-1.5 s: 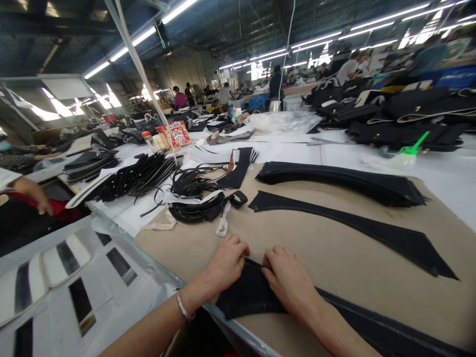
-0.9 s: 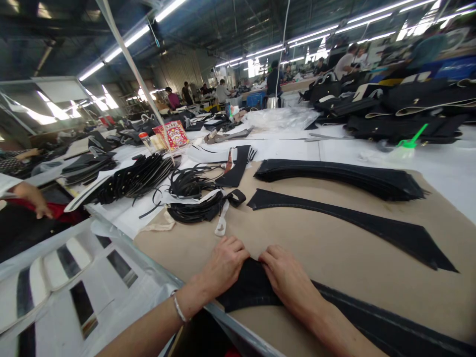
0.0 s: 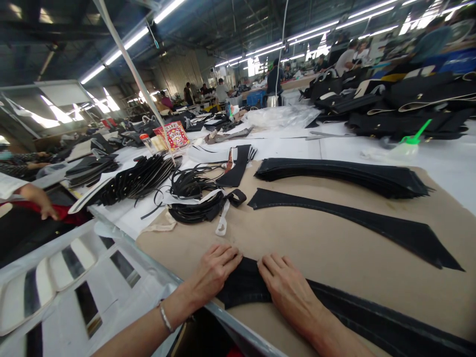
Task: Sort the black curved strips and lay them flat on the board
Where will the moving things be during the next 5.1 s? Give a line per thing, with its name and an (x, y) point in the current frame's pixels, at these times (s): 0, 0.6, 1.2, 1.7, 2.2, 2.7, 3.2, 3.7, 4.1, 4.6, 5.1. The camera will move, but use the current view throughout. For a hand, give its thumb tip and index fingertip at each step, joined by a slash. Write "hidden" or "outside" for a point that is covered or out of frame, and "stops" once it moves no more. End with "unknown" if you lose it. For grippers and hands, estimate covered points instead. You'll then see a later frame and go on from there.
black curved fabric strip: (321, 297) (325, 297) (325, 298) (332, 298) (335, 300) (337, 300) (334, 300) (332, 298) (332, 299) (337, 298) (339, 300)
left hand: (232, 264)/(245, 257) (240, 270)/(256, 262) (248, 272)/(266, 265) (262, 276)/(279, 272) (273, 281)/(292, 277) (280, 282)/(306, 281) (288, 284)/(320, 284) (309, 293)/(336, 292) (322, 297)/(356, 298) (343, 304)/(379, 306) (364, 313)/(397, 314)
right hand: (268, 273)/(259, 270) (279, 276)/(277, 278) (295, 284)/(289, 284) (315, 290)/(312, 290) (325, 293)/(320, 292) (357, 301)/(352, 306) (358, 305)/(351, 305) (372, 310)/(372, 315) (393, 319)/(393, 323) (426, 329)/(413, 325) (470, 344)/(442, 332)

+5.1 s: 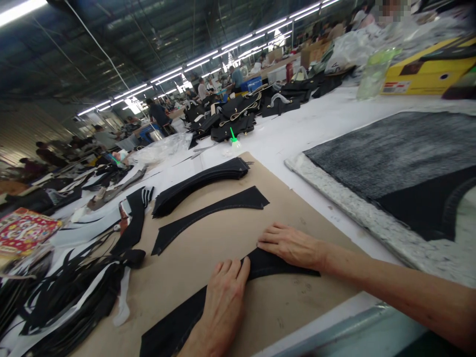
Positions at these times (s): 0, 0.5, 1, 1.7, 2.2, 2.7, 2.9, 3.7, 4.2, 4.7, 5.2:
black curved fabric strip: (216, 288) (219, 287) (220, 286) (227, 281) (215, 316) (210, 331) (206, 331) (205, 340) (210, 336) (212, 336) (214, 334)
left hand: (234, 280)/(249, 260) (242, 270)/(258, 248) (243, 267)/(258, 247) (268, 251)/(272, 241) (269, 291)/(275, 270) (281, 305)/(286, 294) (280, 302)/(287, 298) (274, 311)/(284, 314) outside/(292, 328) outside/(291, 320) (285, 356)/(284, 318)
right hand: (267, 250)/(263, 252) (282, 242)/(270, 243) (290, 233)/(272, 227) (280, 237)/(281, 234) (311, 281)/(286, 275) (305, 305)/(285, 296) (303, 306)/(286, 297) (306, 329)/(279, 301) (308, 324)/(292, 307) (289, 311)/(290, 323) (292, 310)/(292, 321)

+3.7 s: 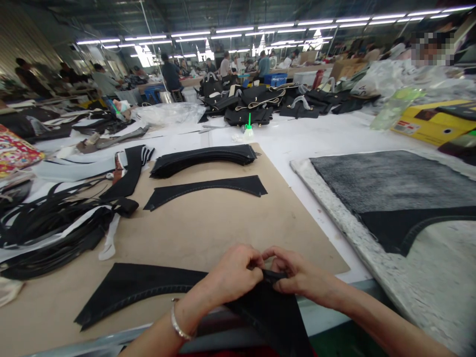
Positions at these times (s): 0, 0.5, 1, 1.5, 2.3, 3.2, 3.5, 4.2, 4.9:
black curved fabric strip: (192, 282) (195, 280) (196, 282) (197, 281) (197, 280) (196, 280) (195, 279) (200, 272) (206, 266)
left hand: (256, 273)/(264, 277) (254, 307)/(268, 287) (258, 308)/(267, 282) (255, 306)/(261, 280) (256, 304)/(261, 279) (253, 305)/(259, 277) (253, 302)/(261, 275) (254, 302)/(263, 280) (254, 300)/(261, 280)
right hand: (279, 290)/(260, 267) (281, 287)/(270, 274) (267, 276)/(266, 285) (268, 277)/(266, 285) (267, 277)/(266, 282) (266, 277)/(267, 286) (267, 274)/(265, 280) (272, 276)/(264, 274) (275, 287)/(269, 281)

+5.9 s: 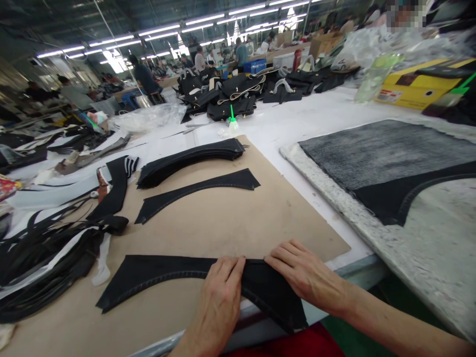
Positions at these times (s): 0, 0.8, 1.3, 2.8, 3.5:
left hand: (238, 275)/(248, 258) (239, 278)/(256, 260) (246, 278)/(268, 257) (255, 284)/(266, 261) (237, 285)/(252, 258)
right hand: (279, 267)/(266, 265) (294, 265)/(274, 258) (307, 264)/(278, 249) (291, 268)/(278, 246) (293, 270)/(279, 248)

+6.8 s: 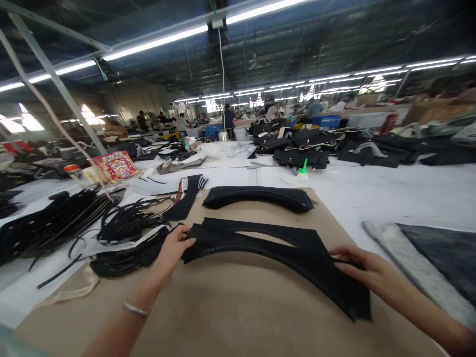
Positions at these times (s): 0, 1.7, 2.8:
black curved fabric strip: (268, 248) (259, 228) (259, 228)
right hand: (333, 260)/(327, 256) outside outside

